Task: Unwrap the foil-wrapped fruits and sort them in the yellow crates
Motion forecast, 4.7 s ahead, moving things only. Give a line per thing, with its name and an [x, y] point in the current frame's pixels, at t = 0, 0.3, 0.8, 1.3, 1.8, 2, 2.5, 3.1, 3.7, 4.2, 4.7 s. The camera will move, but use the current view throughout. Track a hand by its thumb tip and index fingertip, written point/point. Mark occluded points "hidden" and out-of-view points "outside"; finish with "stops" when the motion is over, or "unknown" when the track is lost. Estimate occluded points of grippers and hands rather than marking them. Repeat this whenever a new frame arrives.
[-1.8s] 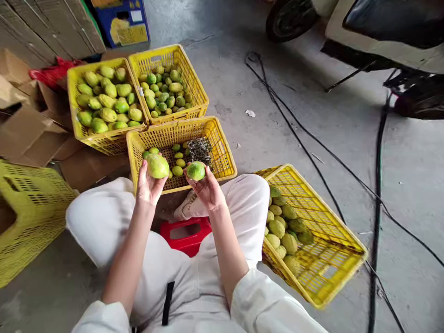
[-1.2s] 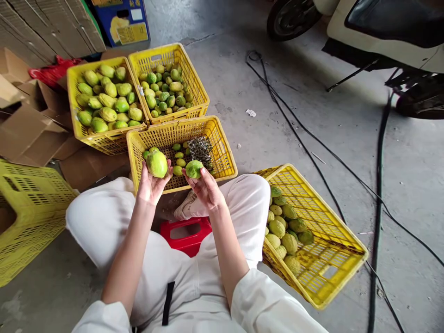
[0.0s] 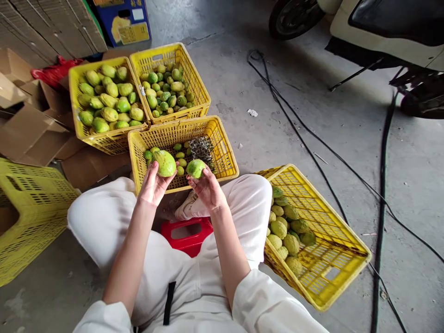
large yellow-green lemon: [164, 164] [165, 163] [165, 163] [162, 165] [165, 164] [167, 162] [167, 163] [169, 165] [153, 160] [147, 164] [150, 169]
small green lemon: [196, 168] [195, 168] [196, 173] [193, 171] [192, 171] [191, 169] [190, 170] [194, 169] [195, 171] [187, 176] hidden
left hand: [156, 157]/[160, 152] [157, 158]/[159, 152] [155, 158]/[158, 152] [158, 159]/[159, 153] [160, 161]/[158, 154] [160, 161]/[157, 154] [163, 164]/[163, 156] [160, 164]/[164, 159] [162, 161]/[159, 162] [154, 166]/[143, 166] [157, 170]/[147, 168]
right hand: [201, 169]/[199, 163] [203, 168]/[199, 162] [201, 168]/[196, 167] [202, 166]/[197, 165] [195, 171]/[193, 165] [197, 168]/[193, 165] [196, 169]/[190, 167] [202, 167]/[197, 163] [201, 164]/[195, 161] [186, 166]/[189, 173] [182, 147]/[186, 144]

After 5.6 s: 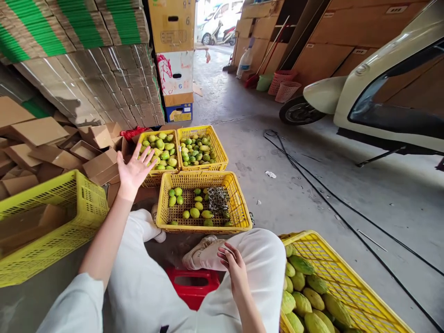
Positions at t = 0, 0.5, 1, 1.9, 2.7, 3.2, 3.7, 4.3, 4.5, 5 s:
large yellowish lemon: [172, 201] [172, 201] [172, 201] [172, 201] [176, 201] [185, 208] [187, 212] [195, 222] stops
small green-yellow lemon: [173, 223] [173, 223] [173, 223] hidden [188, 223] [202, 200] [212, 203] [218, 215] [216, 216] [211, 216]
left hand: [120, 146]/[142, 143] [148, 194]/[155, 187] [184, 204]/[180, 204] [180, 206]/[175, 198] [180, 204]/[178, 199] [187, 207]/[180, 204] [185, 210]/[183, 204] [193, 223]/[192, 214] [192, 224]/[193, 210] [193, 222]/[191, 209]
right hand: [224, 248]/[224, 245] [212, 247]/[214, 248] [207, 210]/[208, 217] [175, 227]/[173, 225] [189, 230]/[184, 222] [201, 206]/[202, 201] [216, 205]/[216, 202] [220, 215]/[218, 208] [224, 212]/[217, 207] [218, 216]/[217, 207]

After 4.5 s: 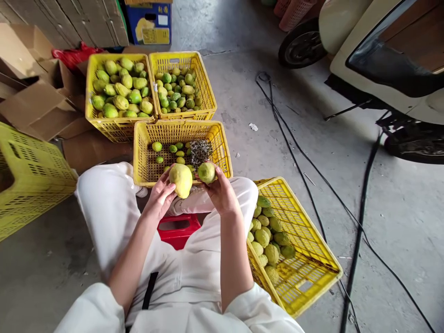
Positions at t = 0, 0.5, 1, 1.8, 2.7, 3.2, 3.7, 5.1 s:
large yellowish lemon: [181, 179] [179, 179] [177, 178] [173, 178] [173, 179] [173, 178] [174, 176] [170, 176]
small green-yellow lemon: [207, 172] [202, 173] [200, 173] [195, 174] [198, 172] stops
left hand: [177, 183]/[176, 167] [178, 182]/[174, 165] [171, 179]/[171, 166] [171, 178]/[171, 166] [171, 179]/[170, 163] [163, 176]/[167, 166] [164, 175]/[165, 160] [165, 173]/[168, 161]
right hand: [215, 167]/[206, 162] [208, 173]/[206, 161] [210, 171]/[204, 166] [203, 173]/[203, 163] [207, 170]/[203, 165] [207, 171]/[204, 162] [207, 172]/[207, 162] [203, 173]/[209, 164]

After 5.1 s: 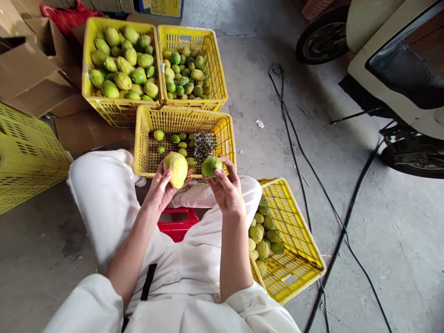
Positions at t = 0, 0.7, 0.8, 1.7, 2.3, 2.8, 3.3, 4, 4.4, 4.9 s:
right hand: [215, 170]/[220, 160] [222, 167]/[220, 157] [222, 168]/[221, 157] [223, 168]/[226, 159] [227, 164]/[220, 153] [223, 167]/[219, 162] [214, 167]/[212, 161] [220, 167]/[218, 162] [217, 168]/[215, 162] [216, 169]/[219, 163]

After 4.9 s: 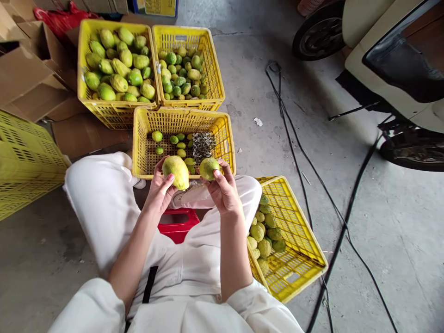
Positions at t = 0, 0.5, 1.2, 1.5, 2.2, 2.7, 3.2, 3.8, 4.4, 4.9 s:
left hand: [175, 172]/[168, 155] [171, 174]/[168, 156] [175, 174]/[175, 158] [176, 175]/[173, 157] [170, 167]/[166, 151] [178, 173]/[169, 153] [180, 176]/[178, 165] [180, 175]/[174, 156] [181, 174]/[177, 165] [178, 171]/[172, 155]
right hand: [214, 170]/[217, 164] [224, 165]/[218, 155] [219, 167]/[216, 157] [218, 169]/[218, 158] [222, 167]/[218, 158] [218, 169]/[218, 160] [218, 167]/[222, 160] [221, 166]/[217, 162] stops

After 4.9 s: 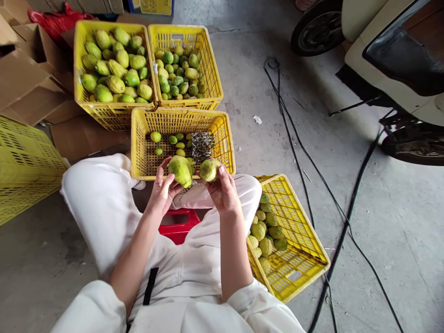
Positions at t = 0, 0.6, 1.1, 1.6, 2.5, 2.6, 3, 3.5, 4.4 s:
left hand: [176, 173]/[170, 156] [179, 175]/[173, 166] [178, 175]/[174, 159] [182, 177]/[174, 163] [181, 178]/[177, 168] stops
right hand: [220, 165]/[210, 160] [219, 164]/[211, 158] [215, 166]/[210, 160] [212, 170]/[214, 160] [212, 169]/[216, 161] [212, 169]/[214, 161] [218, 165]/[214, 157] stops

